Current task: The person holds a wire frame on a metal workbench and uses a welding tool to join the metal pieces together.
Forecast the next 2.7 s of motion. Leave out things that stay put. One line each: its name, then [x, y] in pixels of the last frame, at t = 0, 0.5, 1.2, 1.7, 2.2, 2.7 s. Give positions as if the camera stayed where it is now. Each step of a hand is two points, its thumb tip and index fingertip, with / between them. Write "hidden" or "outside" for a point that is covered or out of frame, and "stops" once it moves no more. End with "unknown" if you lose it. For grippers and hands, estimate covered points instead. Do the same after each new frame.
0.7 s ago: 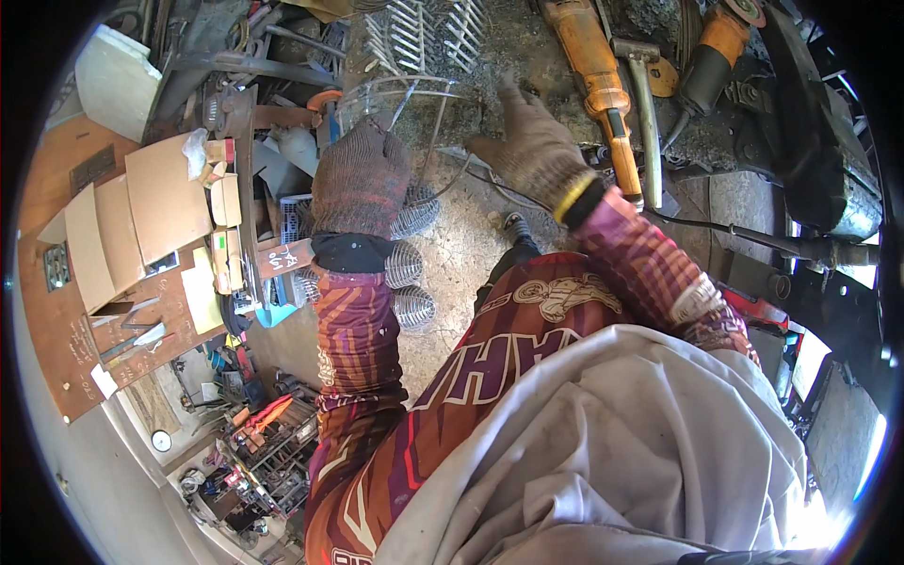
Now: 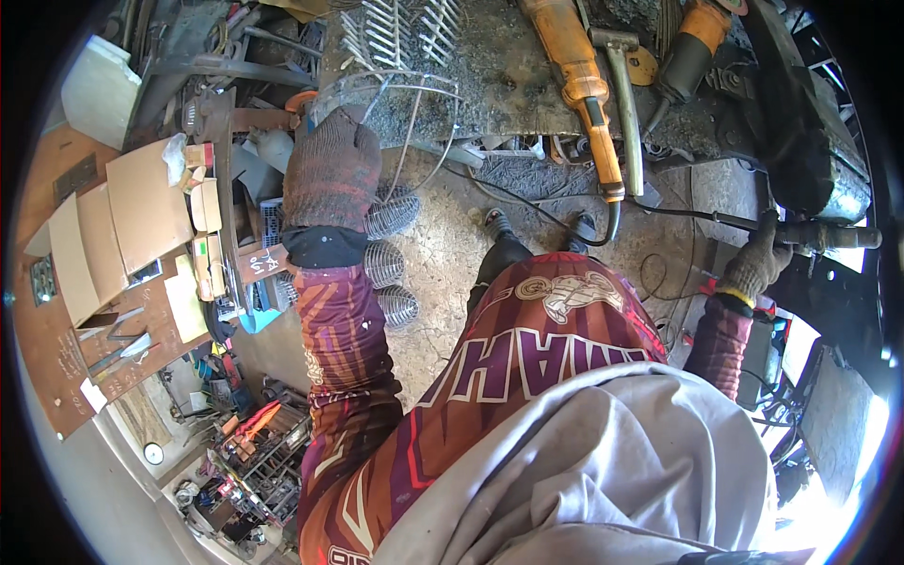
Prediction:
welding electrode holder with rod: [819, 236] [819, 222] [816, 233] [841, 255] [728, 254] [707, 139]
left hand: [363, 129]/[364, 109] [352, 130]/[351, 122] [369, 116]/[362, 112] [354, 126]/[346, 116] [388, 120]/[373, 117] [377, 129]/[366, 127]
right hand: [775, 210]/[782, 222] [767, 210]/[776, 218] [781, 225]/[779, 204] [823, 231]/[844, 237] [703, 236]/[791, 160] [693, 189]/[707, 158]

